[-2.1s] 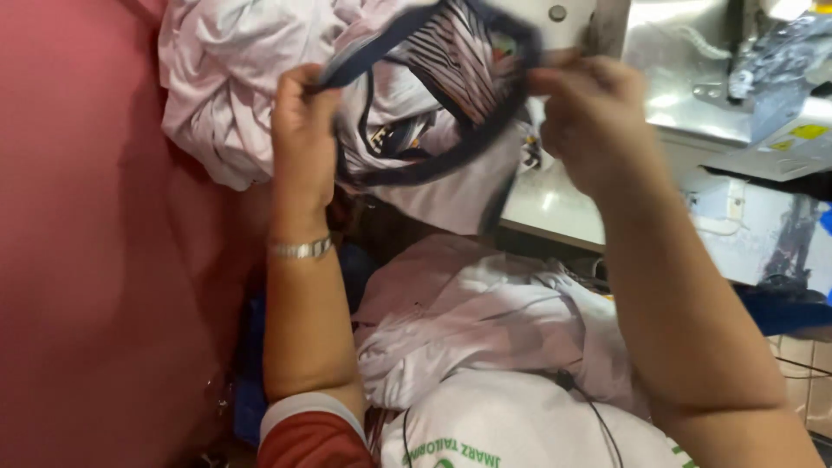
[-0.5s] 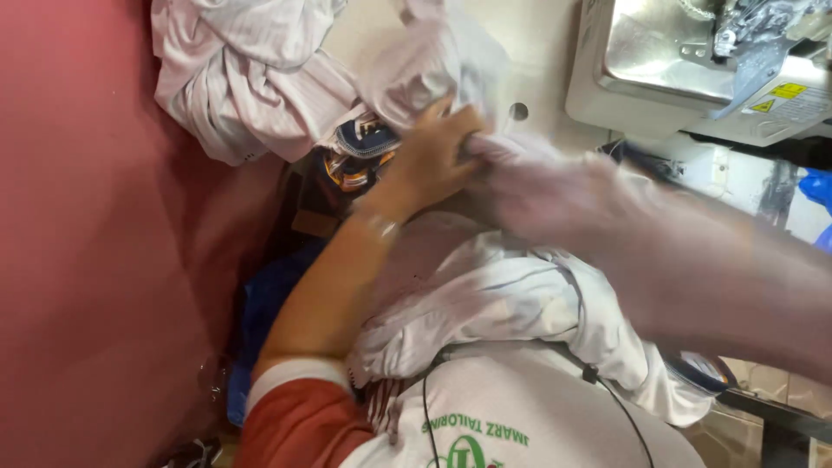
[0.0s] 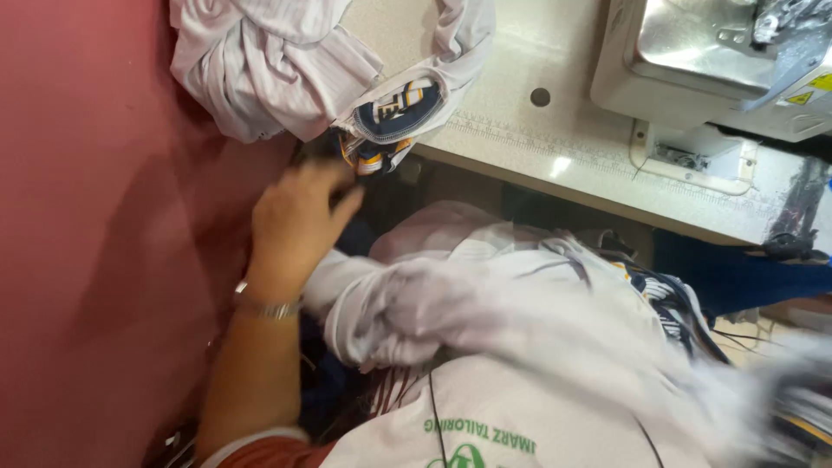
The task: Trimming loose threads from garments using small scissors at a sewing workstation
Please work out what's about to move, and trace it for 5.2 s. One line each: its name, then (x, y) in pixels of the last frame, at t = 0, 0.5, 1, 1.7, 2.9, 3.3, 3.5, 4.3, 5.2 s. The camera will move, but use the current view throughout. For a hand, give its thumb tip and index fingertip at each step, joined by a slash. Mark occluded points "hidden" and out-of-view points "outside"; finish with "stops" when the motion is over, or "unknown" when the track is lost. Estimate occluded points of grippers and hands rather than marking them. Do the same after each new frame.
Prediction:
white jersey with navy trim and stripes: (577, 266) (525, 293) stops
white garment with navy and yellow trim: (410, 97) (469, 106) (515, 90) (505, 72) (520, 64) (523, 61) (523, 60) (573, 21) (675, 125)
purple-handled thread snips: hidden hidden (615, 103) (587, 133) (556, 159) (553, 161) (553, 160) (796, 42) (785, 118)
left hand: (371, 194)/(353, 175) (470, 66)/(455, 64) (510, 77)/(480, 38) (515, 124)/(500, 100) (527, 121)/(528, 107) (528, 122)/(534, 108) (529, 124)/(535, 109) outside/(641, 17) (764, 58)/(763, 43)

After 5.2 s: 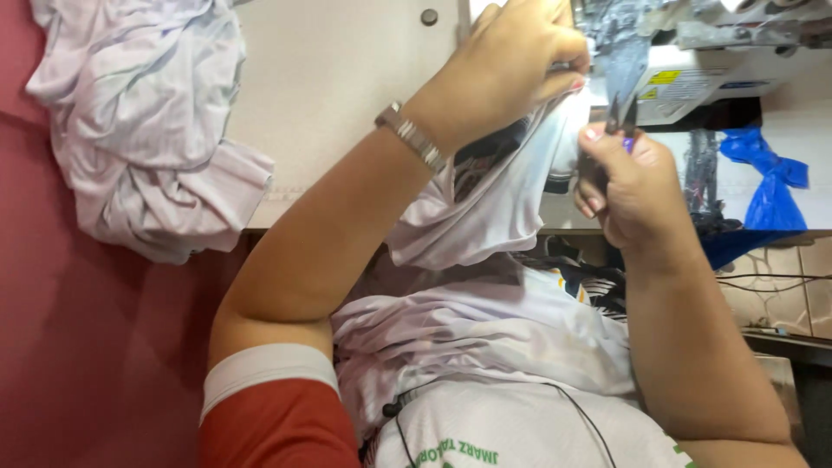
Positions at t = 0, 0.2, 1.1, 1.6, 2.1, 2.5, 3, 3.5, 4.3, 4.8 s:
white garment with navy and yellow trim: (501, 189) (511, 201) (539, 198) (543, 187) (540, 186) (544, 186) (546, 135) (520, 57) (495, 81) (506, 62)
purple-handled thread snips: (620, 133) (619, 141) (641, 136) (647, 141) (647, 145) (643, 148) (646, 145) (640, 136) hidden hidden
left hand: (581, 86)/(572, 75) (560, 52)/(574, 73) (588, 112)/(593, 77) (581, 112)/(584, 94) (567, 104)/(583, 89) (569, 112)/(582, 91) (537, 188)/(552, 142) (526, 159)/(502, 110) (581, 123)/(575, 145) (582, 110)/(585, 117)
right hand: (582, 132)/(584, 143) (578, 141)/(598, 175) (596, 128)/(588, 142) (607, 128)/(603, 138) (606, 129)/(601, 138) (602, 131)/(596, 137) (602, 133)/(593, 142) (592, 131)/(605, 115) (603, 155)/(603, 158) (600, 146)/(597, 145)

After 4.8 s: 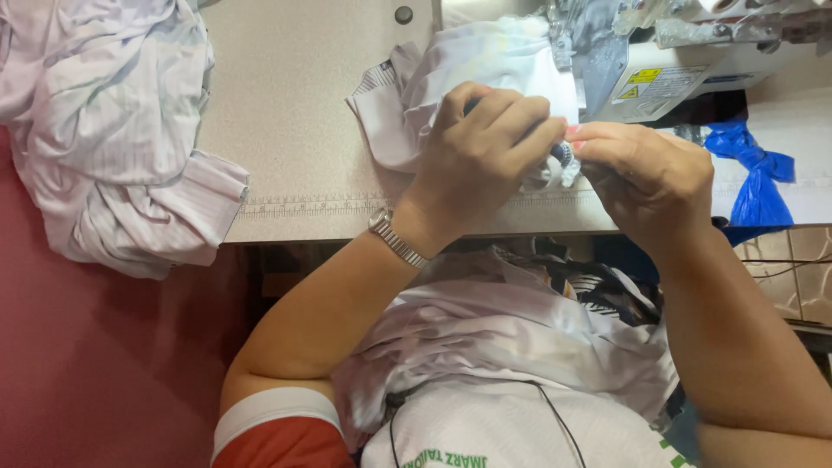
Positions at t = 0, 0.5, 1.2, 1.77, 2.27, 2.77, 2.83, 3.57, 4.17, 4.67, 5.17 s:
white garment with navy and yellow trim: (474, 72) (475, 73) (460, 75) (466, 66) (478, 77) (483, 66) (488, 68) (465, 83) (456, 79) (439, 76) (477, 70)
purple-handled thread snips: hidden (614, 129) hidden hidden (610, 114) (605, 158) (604, 164) (597, 224) (603, 188) (609, 156) (597, 121)
left hand: (554, 122)/(557, 129) (517, 147)/(511, 129) (545, 119)/(577, 104) (548, 127)/(554, 117) (452, 137)/(461, 116) unknown
right hand: (576, 156)/(572, 155) (570, 106)/(572, 111) (588, 152)/(578, 151) (585, 145)/(575, 142) (572, 91)/(568, 92) (522, 68)/(534, 57) (537, 61)/(548, 45) (576, 197)/(567, 185) (581, 162)/(571, 158) (577, 127)/(572, 120) (559, 92)/(559, 86)

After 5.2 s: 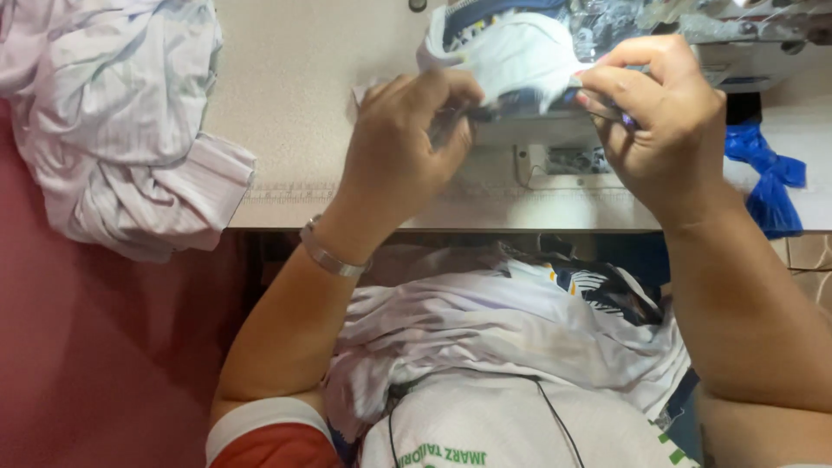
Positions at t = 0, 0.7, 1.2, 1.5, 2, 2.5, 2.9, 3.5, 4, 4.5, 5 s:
white garment with navy and yellow trim: (501, 58) (507, 65) (506, 67) (508, 61) (539, 60) (568, 61) (579, 45) (508, 41) (500, 66) (501, 39) (517, 70)
purple-handled thread snips: (619, 114) (639, 67) (613, 133) (613, 122) (706, 51) (706, 38) (721, 21) hidden hidden (636, 143) (613, 113)
left hand: (468, 120)/(476, 102) (524, 108)/(503, 55) (482, 117)/(486, 113) (486, 108)/(482, 112) (565, 88)/(553, 49) (618, 65)/(586, 45) (615, 83)/(578, 33) (581, 105)/(587, 109) (571, 129)/(583, 129) (565, 109)/(570, 80) (509, 108)/(496, 87)
right hand: (582, 84)/(582, 78) (585, 64)/(587, 66) (540, 117)/(575, 82) (568, 92)/(570, 57) (617, 43)/(641, 31) (637, 34)/(648, 29) (648, 16)/(666, 21) (606, 156)/(602, 159) (597, 182)/(594, 175) (596, 117)/(595, 116) (571, 87)/(573, 81)

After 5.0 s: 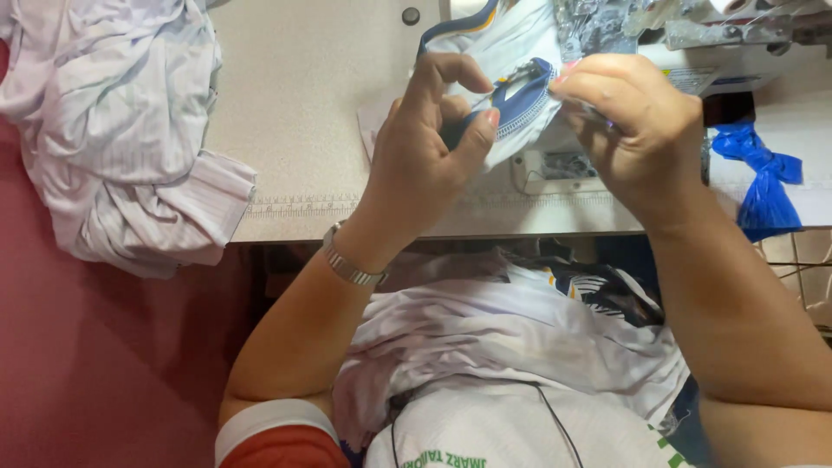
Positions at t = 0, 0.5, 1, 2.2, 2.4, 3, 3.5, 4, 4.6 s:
white garment with navy and yellow trim: (501, 78) (492, 51) (499, 68) (510, 11) outside (509, 82) (513, 92) (507, 83) (501, 67)
purple-handled thread snips: (598, 117) hidden hidden (640, 52) (640, 53) (602, 184) (619, 229) (619, 209) hidden
left hand: (494, 116)/(480, 96) (554, 166)/(554, 60) (572, 138)/(567, 140) (498, 55)/(504, 20) (489, 33)/(490, 5) (545, 158)/(546, 160) (564, 149)/(576, 148) (566, 136)/(571, 145) (563, 117)/(559, 118)
right hand: (556, 93)/(557, 87) (563, 141)/(563, 137) (595, 154)/(583, 158) (584, 54)/(592, 64) (584, 54)/(593, 65) (561, 154)/(556, 149) (613, 196)/(585, 194) (599, 178)/(588, 179) (590, 144)/(578, 137)

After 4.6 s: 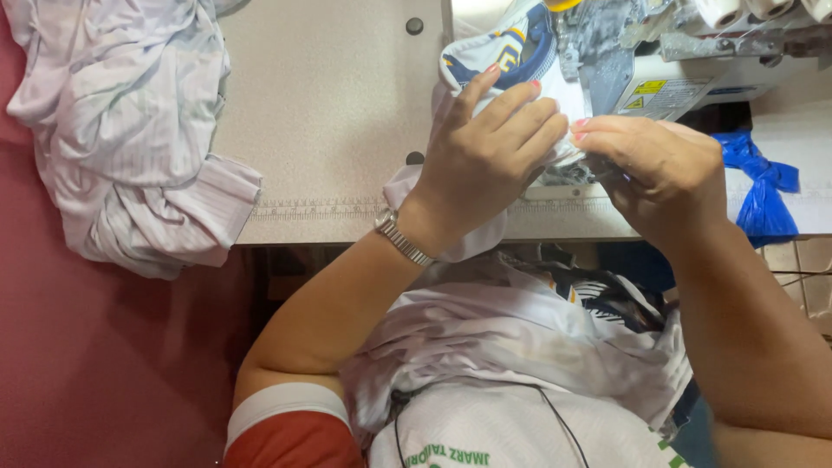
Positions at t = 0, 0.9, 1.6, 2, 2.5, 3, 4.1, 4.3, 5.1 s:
white garment with navy and yellow trim: (501, 78) (502, 72) (503, 54) (496, 170) (485, 156) (462, 138) (391, 312) (347, 345) (395, 335)
purple-handled thread snips: hidden hidden (641, 140) (654, 128) (649, 134) (596, 116) (446, 213) (431, 236) (485, 250)
left hand: (560, 127)/(556, 127) (550, 126)/(555, 136) (543, 102)/(544, 105) (543, 86)/(541, 85) (447, 86)/(466, 74) (511, 185)/(509, 180) (313, 327)/(303, 290) (246, 358)/(229, 320) (311, 329)/(332, 323)
right hand: (587, 153)/(576, 146) (595, 155)/(596, 154) (609, 108)/(613, 113) (621, 94)/(629, 100) (622, 133)/(638, 86) (556, 117)/(564, 90) (425, 258)/(412, 233) (414, 274)/(387, 234) (447, 262)/(457, 266)

